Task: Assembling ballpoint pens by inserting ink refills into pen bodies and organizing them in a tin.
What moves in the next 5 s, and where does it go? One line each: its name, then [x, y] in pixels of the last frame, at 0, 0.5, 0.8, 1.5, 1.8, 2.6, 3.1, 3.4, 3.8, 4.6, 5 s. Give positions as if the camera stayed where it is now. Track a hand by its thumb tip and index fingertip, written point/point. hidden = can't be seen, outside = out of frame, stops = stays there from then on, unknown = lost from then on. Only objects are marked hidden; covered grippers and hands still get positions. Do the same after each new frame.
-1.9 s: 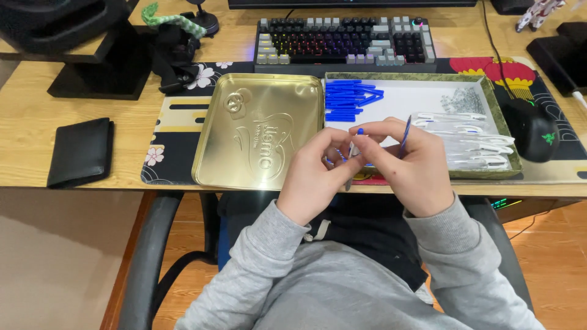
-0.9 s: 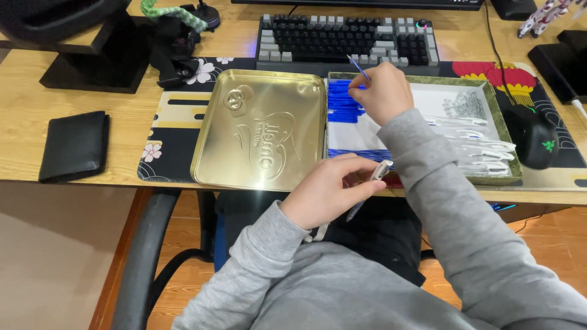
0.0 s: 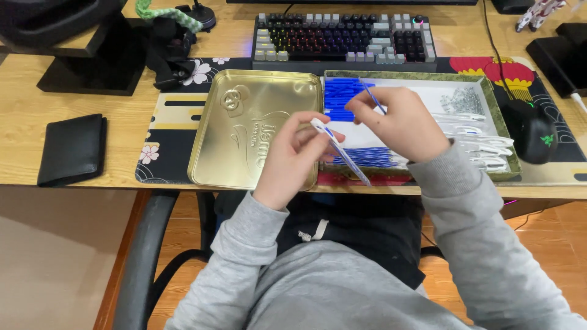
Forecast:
clear pen barrel with white clip: [340, 151] [372, 101] [332, 101] [375, 57] [435, 26] [421, 89] [449, 77] [474, 81] [450, 85] [360, 136] [363, 136]
blue ink refill: [373, 99] [439, 82] [396, 100] [408, 62] [479, 25] [422, 91] [445, 88] [471, 86] [447, 99] hidden hidden
blue ink refill: hidden hidden hidden [356, 129] [364, 123] [372, 124] [411, 93] [437, 97] [420, 108] [357, 147] [354, 147]
left hand: [328, 138]/[330, 120] [325, 132]/[335, 129] [350, 150]/[358, 151] [352, 161]/[355, 164] [354, 165]/[358, 171] [343, 160]/[346, 161] [351, 154]/[356, 153] [300, 134]/[307, 136] [203, 134]/[208, 120] [204, 140]/[206, 131] [211, 134]/[211, 133]
right hand: [356, 99]/[350, 103] [378, 100]/[372, 89] [357, 109]/[351, 107] [368, 75]/[365, 85] [427, 31]/[416, 41] [384, 89]/[374, 101] [408, 84]/[398, 103] [436, 81]/[427, 110] [413, 99]/[419, 122] [365, 150]/[363, 141] [364, 149]/[361, 142]

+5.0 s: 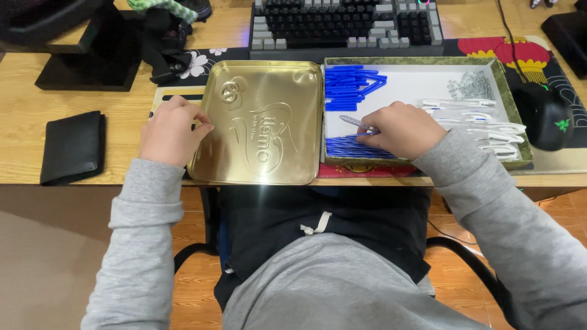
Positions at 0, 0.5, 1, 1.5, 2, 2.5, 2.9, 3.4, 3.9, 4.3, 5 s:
clear pen barrel with white clip: [363, 126] [386, 119] [513, 19] [500, 32] [459, 91] [456, 112] hidden hidden hidden hidden hidden
blue ink refill: hidden [371, 130] [491, 40] [489, 49] [498, 84] [499, 96] [367, 115] hidden hidden hidden hidden
left hand: [207, 127]/[206, 127] [324, 114]/[328, 120] [330, 126]/[347, 133] [335, 130]/[350, 138] [336, 133]/[351, 140] [337, 134]/[352, 140] [340, 136]/[352, 143] [335, 133]/[347, 139] [334, 133]/[346, 140] [338, 137]/[350, 142] [340, 140]/[350, 144]
right hand: [364, 139]/[361, 131] [337, 117]/[330, 107] [472, 53]/[478, 61] [481, 65]/[495, 74] [483, 104]/[481, 96] [485, 112]/[478, 114] [376, 117]/[367, 113] [345, 137]/[343, 137] [342, 141]/[338, 138] [342, 143]/[340, 142] [349, 134]/[343, 129]

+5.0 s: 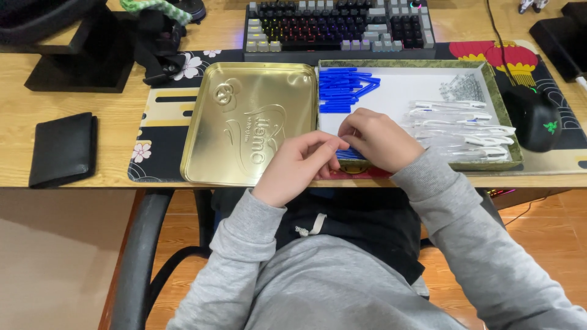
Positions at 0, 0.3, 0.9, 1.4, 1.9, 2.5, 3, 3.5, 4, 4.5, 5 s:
clear pen barrel with white clip: hidden hidden hidden hidden [452, 128] [454, 128] [362, 189] [363, 166] [362, 164] [362, 161] [355, 150]
small metal spring: hidden hidden hidden hidden hidden hidden hidden hidden hidden [450, 72] [369, 131]
left hand: [335, 143]/[345, 146] [336, 144]/[347, 147] [337, 145]/[347, 148] [340, 149]/[354, 155] [343, 150]/[356, 156] [343, 151]/[357, 156] [363, 162]/[378, 181] [368, 176]/[381, 175] [367, 175]/[380, 175] [365, 166]/[379, 169] [357, 156]/[369, 131]
right hand: [345, 137]/[338, 132] [345, 140]/[338, 135] [342, 145]/[337, 141] [451, 125]/[452, 118] [462, 133]/[461, 126] [464, 134]/[467, 128] [392, 181]/[379, 171] [438, 80]/[444, 86] [451, 80]/[444, 86] [453, 66]/[450, 69] [380, 134]/[374, 131]

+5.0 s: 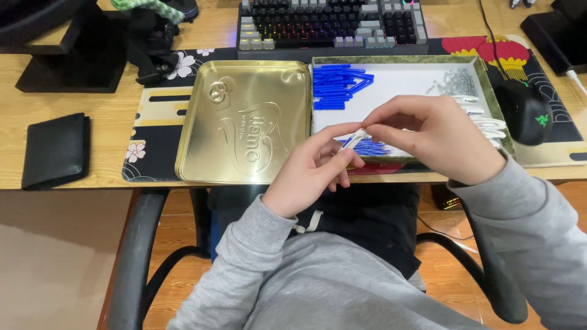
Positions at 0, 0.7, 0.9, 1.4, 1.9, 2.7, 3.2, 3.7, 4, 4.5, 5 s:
clear pen barrel with white clip: [349, 147] [342, 143] [340, 141] [340, 141] [337, 141] [333, 140] [333, 140] [323, 133] [320, 130] [324, 135] [318, 130]
blue ink refill: hidden hidden hidden hidden [362, 123] [381, 79] [379, 82] hidden hidden hidden hidden
blue pen plunger: hidden hidden hidden hidden hidden hidden hidden hidden hidden [326, 105] [359, 89]
left hand: [350, 152]/[362, 127] [348, 151]/[350, 134] [346, 150]/[347, 135] [342, 147]/[348, 132] [340, 147]/[347, 127] [337, 145]/[347, 121] [338, 146]/[348, 123] [327, 141]/[331, 113] [323, 139]/[329, 112] [326, 142]/[334, 118] [320, 135]/[331, 115]
right hand: [372, 130]/[366, 127] [365, 126]/[363, 124] [363, 119]/[359, 119] [349, 145]/[341, 132] [349, 128]/[344, 120] [379, 74]/[408, 28] [377, 76]/[406, 35] [338, 81]/[336, 76] [325, 108]/[329, 101] [331, 111]/[335, 105] [344, 92]/[345, 85]

